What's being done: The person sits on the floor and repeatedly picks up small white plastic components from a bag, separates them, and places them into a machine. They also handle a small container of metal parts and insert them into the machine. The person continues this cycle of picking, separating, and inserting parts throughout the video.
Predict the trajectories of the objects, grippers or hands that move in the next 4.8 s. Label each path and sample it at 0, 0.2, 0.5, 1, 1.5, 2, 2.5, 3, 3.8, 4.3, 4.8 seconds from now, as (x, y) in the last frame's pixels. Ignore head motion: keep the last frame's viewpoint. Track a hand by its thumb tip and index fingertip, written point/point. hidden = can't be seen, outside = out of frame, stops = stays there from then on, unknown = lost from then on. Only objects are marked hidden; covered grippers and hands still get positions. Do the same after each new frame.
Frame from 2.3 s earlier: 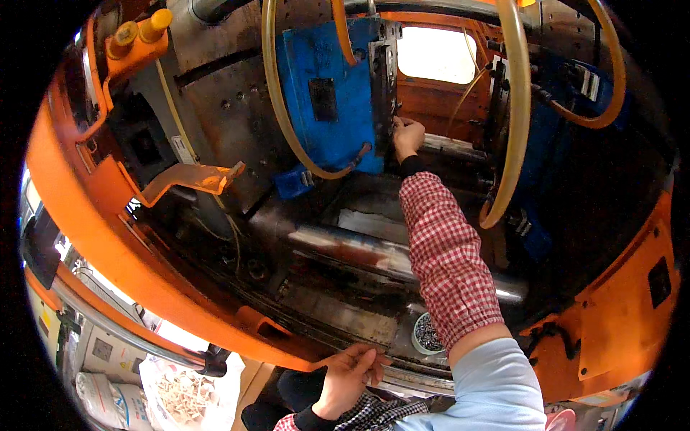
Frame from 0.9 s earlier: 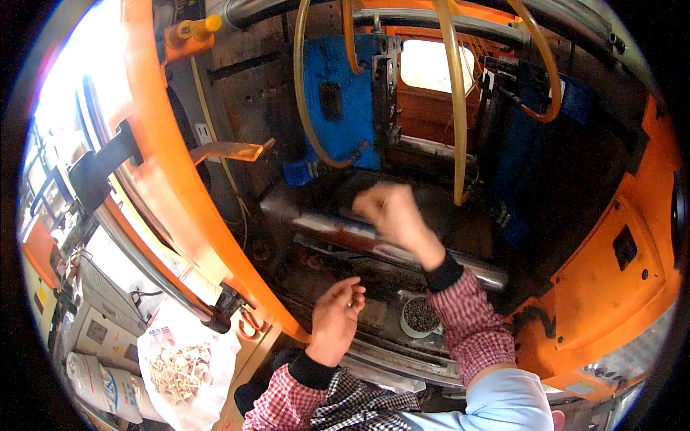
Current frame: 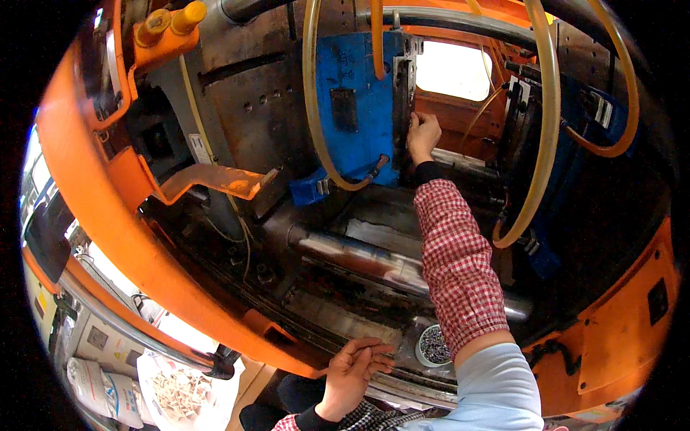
left hand: (367, 350)/(378, 342) (366, 350)/(377, 342) (364, 352)/(375, 345) (356, 336)/(374, 345) (330, 321)/(354, 313) (330, 351)/(348, 342) (339, 350)/(352, 341) (363, 372)/(368, 359) (351, 402)/(353, 390) (341, 401)/(342, 390) (282, 414)/(260, 401)
right hand: (412, 115)/(416, 115) (412, 115)/(416, 115) (411, 119)/(415, 118) (396, 151)/(395, 148) (355, 306)/(353, 300) (416, 98)/(418, 98) (411, 97)/(414, 95) (392, 159)/(390, 133) (438, 346)/(439, 340) (441, 346)/(442, 339) (438, 331)/(438, 326)

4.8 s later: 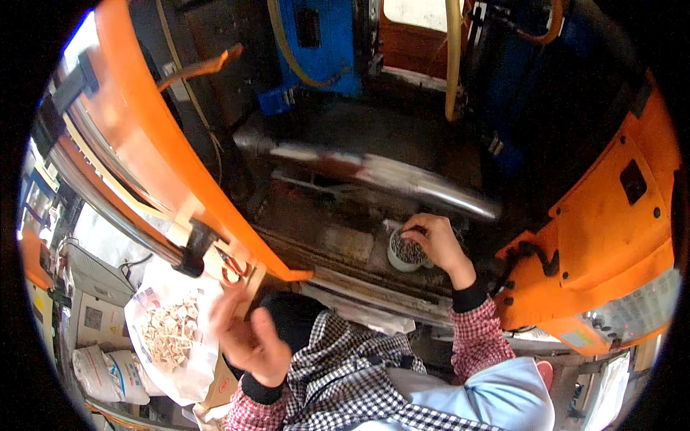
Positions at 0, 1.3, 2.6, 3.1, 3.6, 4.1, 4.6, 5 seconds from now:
orange sliding machine door: (162, 162) (79, 184) (298, 104) (360, 210) (240, 186) stops
white plastic runner with discs: hidden hidden hidden hidden hidden (191, 343) (191, 339) (202, 386)
left hand: (251, 309)/(228, 295) (185, 258)/(149, 257) (395, 338)/(386, 319) (544, 370)/(548, 358) (489, 384)/(504, 344) (239, 396)/(236, 388) (231, 388)/(232, 384) (215, 383)/(220, 378)
right hand: (406, 230)/(406, 225) outside (302, 340)/(292, 334) (291, 303)/(281, 304) (273, 312)/(264, 304) (211, 350)/(203, 343) (183, 328)/(185, 325) (220, 369)/(213, 365)

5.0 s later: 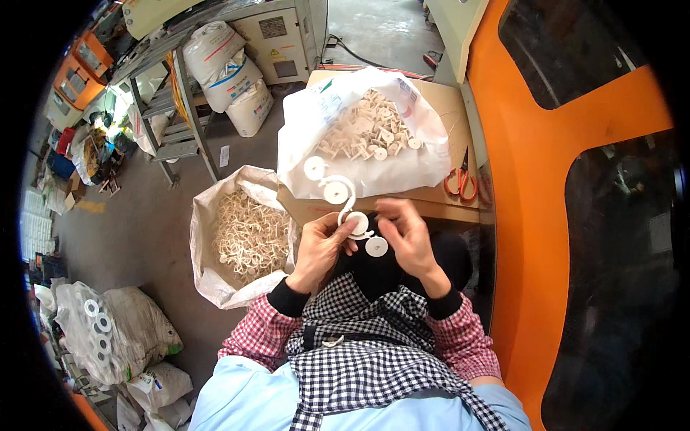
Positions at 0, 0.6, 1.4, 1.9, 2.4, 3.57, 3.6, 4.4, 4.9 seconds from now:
white plastic runner with discs: (347, 210) (317, 226) (295, 216) (330, 227) (323, 239) (347, 241) (347, 245) (331, 233) (322, 234)
white plastic disc with stem: (315, 168) (277, 203) (258, 195) (306, 184) hidden (336, 207) (330, 217) (362, 224) (357, 248)
left hand: (354, 222)/(360, 222) (326, 238)/(333, 234) (310, 230)/(312, 220) (329, 236)/(339, 230) (308, 234)/(313, 220) (343, 243)/(344, 231) (340, 242)/(346, 236) (335, 232)/(346, 229) (326, 236)/(333, 231)
right hand: (378, 224)/(374, 210) (353, 260)/(354, 240) (321, 220)/(316, 214) (346, 249)/(338, 236) (345, 186)/(343, 196) (339, 240)/(340, 224) (341, 245)/(340, 229) (352, 241)/(363, 221) (363, 248)/(364, 239)

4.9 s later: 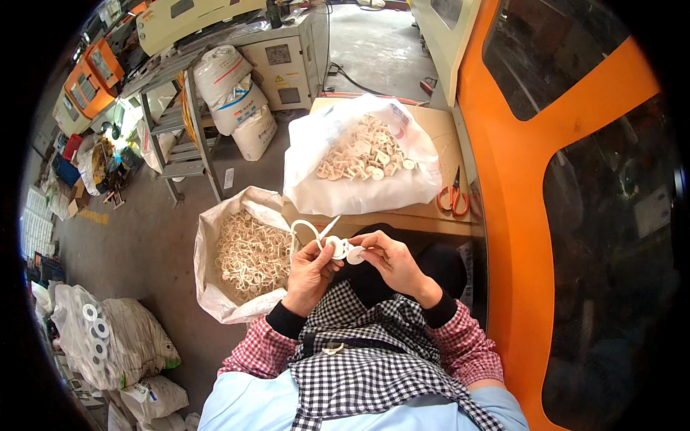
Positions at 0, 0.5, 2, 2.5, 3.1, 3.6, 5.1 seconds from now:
white plastic runner with discs: (323, 240) (323, 242) (319, 234) (323, 237) (299, 210) (326, 237) hidden
left hand: (327, 244)/(334, 241) (332, 249)/(335, 243) (350, 259)/(335, 240) (321, 241)/(329, 237) (300, 217)/(305, 207) (325, 243)/(333, 238) (272, 266)/(270, 267)
right hand: (361, 254)/(362, 246) (365, 249)/(365, 241) (356, 268)/(354, 257) (362, 267)/(354, 255) (364, 142)/(355, 157) (351, 250)/(346, 245) (413, 168)/(415, 170)

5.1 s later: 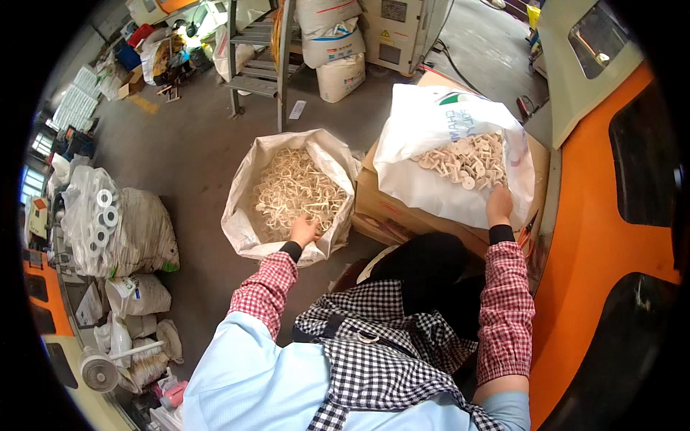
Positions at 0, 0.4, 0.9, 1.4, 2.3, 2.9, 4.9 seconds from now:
orange sliding machine door: (604, 264) (604, 264) (604, 264) (604, 264) (604, 264) (615, 384) (598, 305)
left hand: (316, 221)/(313, 220) (357, 248)/(356, 250) (372, 250)/(374, 252) (385, 252)/(386, 253) (255, 198)/(263, 199) outside (440, 235)/(441, 233)
right hand: (495, 188)/(495, 191) (499, 184)/(498, 187) (501, 187)/(500, 189) (497, 189)/(499, 188) outside outside (453, 325)/(453, 330)

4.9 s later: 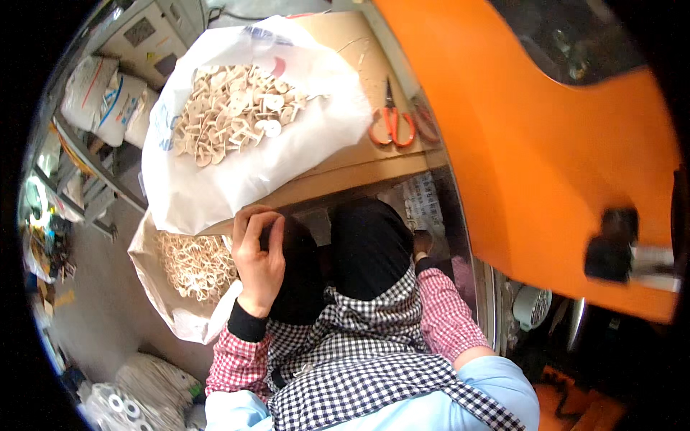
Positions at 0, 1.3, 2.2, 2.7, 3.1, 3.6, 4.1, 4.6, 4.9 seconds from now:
white plastic runner with discs: hidden hidden (381, 234) (388, 325) (396, 341) (373, 329) (379, 305) (365, 281) (361, 279)
left hand: (278, 219)/(276, 217) (228, 253)/(226, 248) (355, 239)/(351, 215) (377, 306)/(384, 291) (393, 312)/(394, 305) (365, 295)/(372, 282) (365, 292)/(361, 266) (362, 291)/(369, 278) (352, 280)/(366, 283)
right hand: (414, 236)/(419, 240) (418, 231)/(421, 232) (426, 269)/(424, 254) (395, 338)/(398, 285) (411, 305)/(405, 284) (387, 295)/(376, 276) (383, 280)/(379, 268) (383, 239)/(372, 229) (395, 250)/(383, 241)

